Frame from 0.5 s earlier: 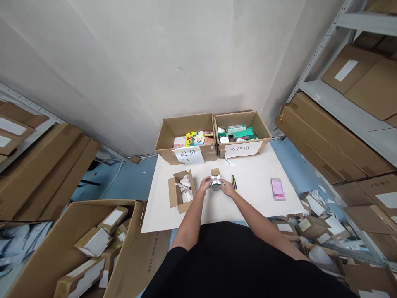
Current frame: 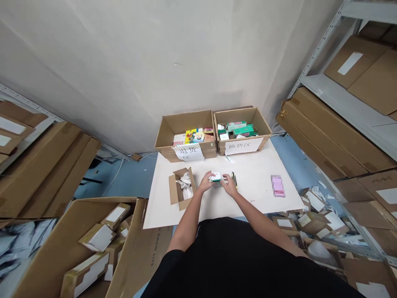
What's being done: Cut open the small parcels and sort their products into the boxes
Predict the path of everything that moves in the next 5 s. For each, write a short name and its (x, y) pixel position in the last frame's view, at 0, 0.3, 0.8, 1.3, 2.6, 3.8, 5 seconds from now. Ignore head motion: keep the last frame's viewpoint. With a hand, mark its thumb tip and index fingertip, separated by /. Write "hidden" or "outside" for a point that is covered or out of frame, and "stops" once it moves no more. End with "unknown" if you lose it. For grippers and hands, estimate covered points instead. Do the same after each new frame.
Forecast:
small green and white product box: (216, 180) (216, 180) (217, 179) (220, 156) (228, 130) (228, 130) hidden
small open cardboard parcel with packing paper: (183, 188) (183, 188) (183, 188) (183, 188) (183, 188) (202, 174) outside
left hand: (213, 183)/(215, 177) (214, 183)/(216, 178) (216, 178)/(212, 176) (216, 152)/(214, 149) (194, 168)/(193, 166) (192, 192)/(194, 190) outside
right hand: (221, 181)/(221, 176) (221, 181)/(219, 178) (220, 178)/(220, 175) (223, 150)/(223, 150) (206, 161)/(205, 156) (201, 194)/(200, 191) outside

